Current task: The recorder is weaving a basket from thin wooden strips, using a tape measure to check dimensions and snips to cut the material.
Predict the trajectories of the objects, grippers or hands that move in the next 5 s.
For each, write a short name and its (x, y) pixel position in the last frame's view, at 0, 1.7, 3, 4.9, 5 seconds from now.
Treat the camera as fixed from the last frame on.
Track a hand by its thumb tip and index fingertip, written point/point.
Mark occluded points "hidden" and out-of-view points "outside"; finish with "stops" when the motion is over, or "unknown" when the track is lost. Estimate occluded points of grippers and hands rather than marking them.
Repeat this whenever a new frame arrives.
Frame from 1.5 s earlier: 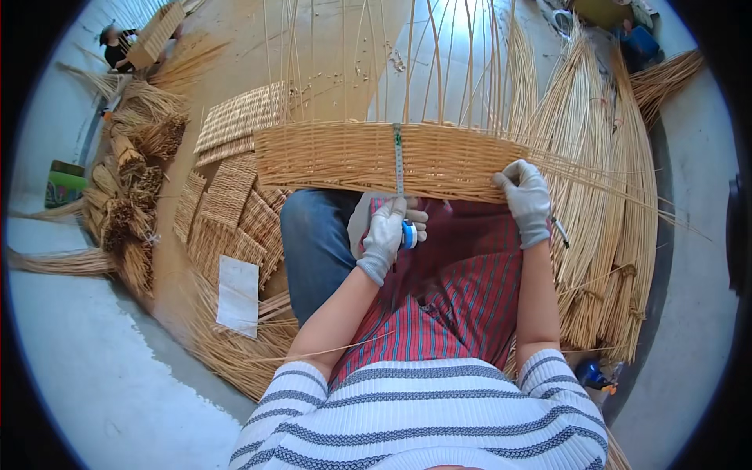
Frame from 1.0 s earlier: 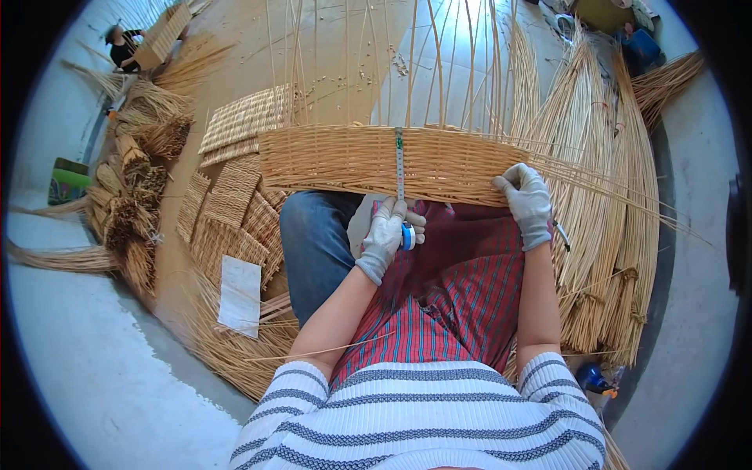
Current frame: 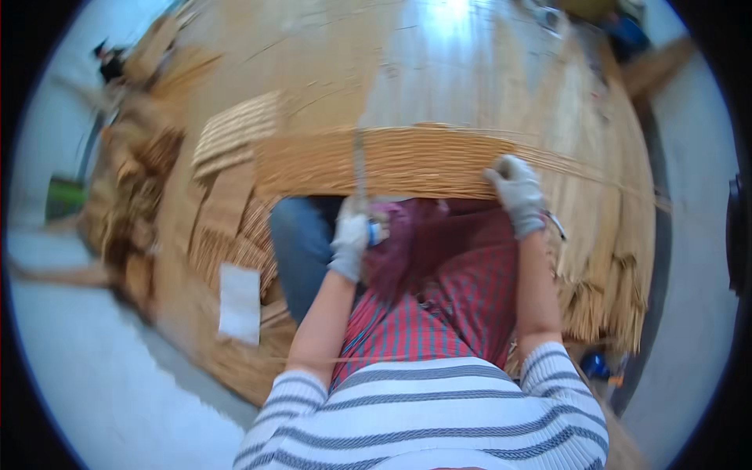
woven wicker basket: (382, 163) (395, 124) (396, 125) (398, 131) (398, 132)
left hand: (362, 198)/(368, 199) (384, 194)/(384, 197) (395, 203)/(384, 196) stops
right hand: (485, 173)/(496, 174) (470, 451)/(479, 463) stops

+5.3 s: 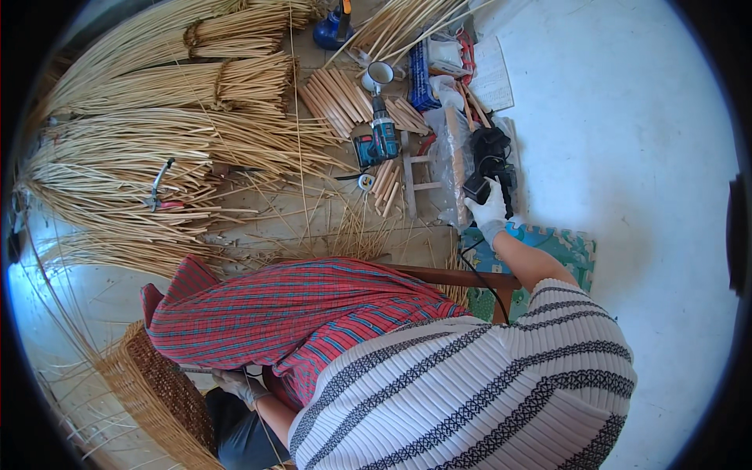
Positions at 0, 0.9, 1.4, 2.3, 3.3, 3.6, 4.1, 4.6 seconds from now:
woven wicker basket: (160, 391) (158, 393) (163, 410) (174, 425) (175, 425) (193, 425) (205, 419) (194, 420)
blue tape measure: hidden hidden hidden hidden (231, 428) (231, 428) (245, 418) (234, 416)
red-handled snips: (167, 204) (167, 204) (167, 204) (167, 204) (167, 204) (167, 204) (176, 190) (186, 147)
left hand: (210, 368)/(212, 367) (211, 368)/(212, 365) (215, 381)/(214, 375) (206, 391)/(203, 385) (220, 440)/(214, 438) (224, 441)/(221, 436) (232, 428)/(231, 425) (224, 435)/(219, 428)
right hand: (467, 200)/(485, 178) (468, 195)/(489, 175) (362, 205)/(352, 186) (337, 237)/(331, 232) (199, 185)/(191, 180) (175, 181)/(159, 158) (195, 167)/(193, 161) (209, 121)/(212, 125)

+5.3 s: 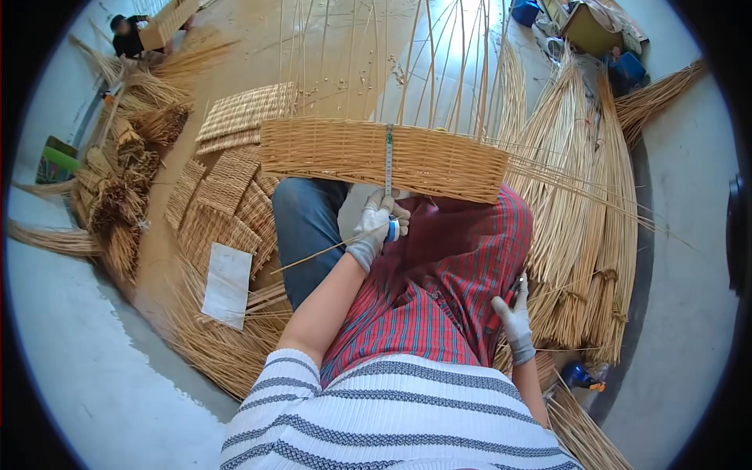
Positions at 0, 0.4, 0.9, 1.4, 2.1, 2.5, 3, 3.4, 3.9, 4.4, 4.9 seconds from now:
blue tape measure: (392, 229) (392, 232) (372, 229) (374, 233) (360, 228) (365, 225) (357, 149) (354, 148) (357, 148) (359, 147) (362, 154)
red-handled snips: (518, 290) (526, 255) (529, 252) (528, 254) (528, 253) (508, 239) (402, 128) (393, 123) (391, 122) (379, 110) (453, 116)
left hand: (389, 195)/(396, 197) (387, 199)/(395, 201) (366, 193)/(373, 198) (372, 196)/(378, 201) (350, 192)/(357, 196) (353, 186)/(363, 193) (354, 122)/(352, 119) (352, 119)/(350, 117) (353, 118)/(352, 120) (356, 118)/(356, 117) (364, 126)/(367, 125)
right hand: (495, 300)/(525, 273) (517, 261)/(517, 251) (517, 258)/(518, 248) (515, 260)/(520, 248) (516, 260)/(521, 248) (500, 253)/(513, 240) (422, 158)/(425, 126) (423, 152)/(425, 128) (426, 151)/(426, 126) (408, 124)/(414, 120) (479, 143)/(483, 134)

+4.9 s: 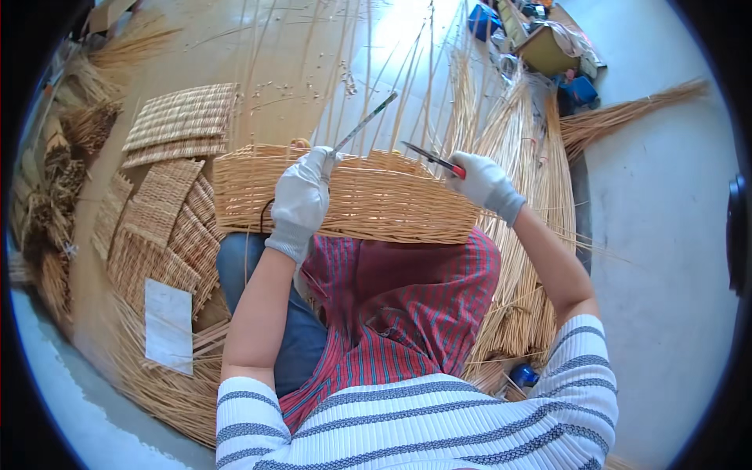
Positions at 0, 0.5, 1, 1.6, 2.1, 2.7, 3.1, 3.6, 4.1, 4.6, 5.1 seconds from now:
woven wicker basket: (348, 199) (360, 198) (350, 198) (355, 199) (384, 211) (384, 211) (358, 195) (353, 196) (353, 193) (352, 193) (353, 201)
blue tape measure: (325, 194) (326, 192) (328, 191) (333, 220) (147, 357) (376, 269) (386, 269) (384, 275) (360, 273) (362, 274) (320, 189)
red-handled snips: (439, 162) (419, 173) (383, 172) (466, 200) (426, 310) (486, 271) (496, 280) (493, 281) (494, 282) (475, 288) (407, 168)
left hand: (329, 160)/(332, 158) (327, 157)/(331, 155) (330, 152)/(330, 154) (333, 180)/(343, 182) (129, 332)/(139, 334) (372, 223)/(378, 228) (382, 234)/(387, 234) (380, 238)/(386, 238) (356, 235)/(362, 234) (359, 237)/(365, 239) (323, 161)/(324, 162)
right hand: (449, 181)/(454, 171) (425, 177)/(428, 168) (409, 170)/(405, 161) (475, 166)/(463, 157) (431, 302)/(431, 290) (465, 279)/(462, 275) (474, 285)/(470, 280) (471, 286)/(467, 281) (472, 286)/(469, 282) (456, 297)/(467, 273) (424, 190)/(415, 158)

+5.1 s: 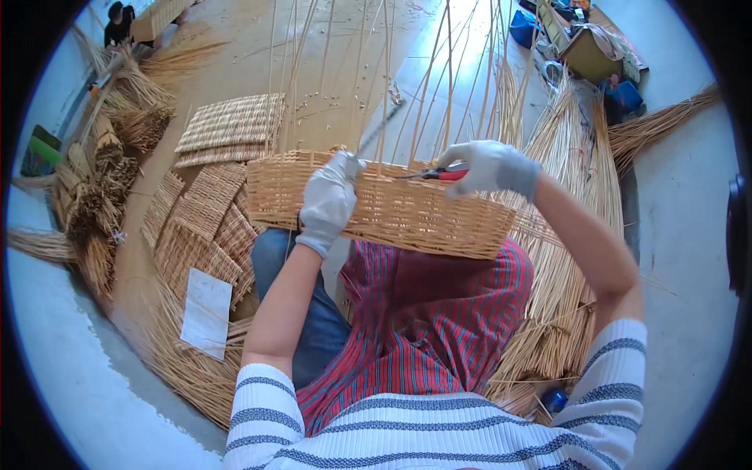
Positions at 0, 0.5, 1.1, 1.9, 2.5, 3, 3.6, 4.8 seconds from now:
woven wicker basket: (382, 204) (376, 200) (382, 203) (397, 201) (386, 201) (385, 197) (386, 197) (386, 204)
blue tape measure: (351, 192) (358, 200) (366, 199) (366, 209) (463, 239) (453, 283) (427, 279) (388, 200)
red-handled snips: (437, 174) (419, 166) (414, 170) (226, 394) (512, 314) (516, 312) (520, 313) (450, 175)
left hand: (354, 165)/(356, 166) (357, 165)/(363, 168) (364, 166)/(368, 166) (360, 175)/(370, 175) (467, 205)/(475, 214) (455, 253)/(459, 250) (424, 240)/(434, 245) (388, 167)/(391, 167)
right hand: (453, 195)/(446, 164) (448, 178)/(447, 164) (438, 184)/(442, 162) (257, 350)/(240, 338) (487, 322)/(484, 320) (499, 318)/(488, 320) (501, 320)/(493, 320) (471, 194)/(462, 164)

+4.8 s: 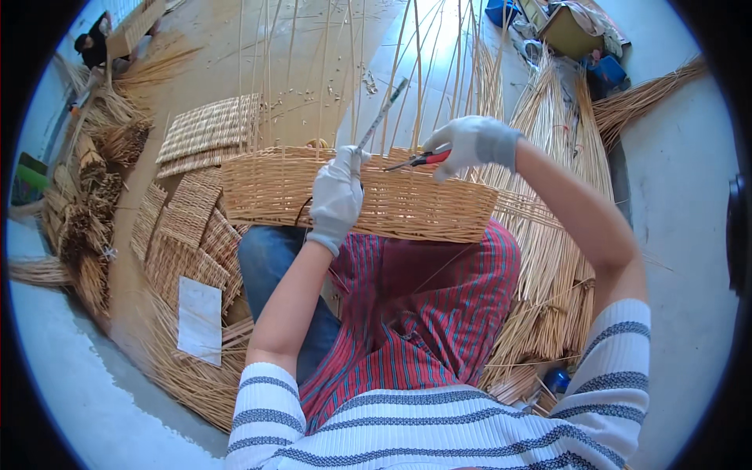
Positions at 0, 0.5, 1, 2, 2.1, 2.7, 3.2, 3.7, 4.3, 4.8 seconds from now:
woven wicker basket: (360, 195) (362, 194) (357, 190) (352, 183) (351, 183) (348, 189) (360, 195) stops
blue tape measure: (358, 192) (360, 190) (352, 199) (441, 270) (441, 270) (438, 275) (432, 263) (418, 234) (525, 190) (509, 193)
red-handled snips: (419, 160) (403, 161) (382, 156) (516, 290) (533, 289) (516, 261) hidden hidden hidden hidden
left hand: (354, 158)/(358, 158) (354, 157)/(360, 155) (339, 165)/(350, 163) (439, 232)/(447, 237) (441, 233)/(446, 238) (442, 241)/(448, 247) (431, 241)/(429, 228) (325, 216)/(323, 211) (230, 158)/(227, 156) (217, 162)/(214, 160)
right hand: (442, 178)/(432, 148) (436, 154)/(442, 145) (398, 161)/(401, 153) (494, 302)/(492, 292) (510, 294)/(511, 289) (503, 264)/(531, 252) (438, 256)/(430, 245) (418, 225)/(425, 226) (513, 187)/(516, 186) (500, 194)/(503, 190)

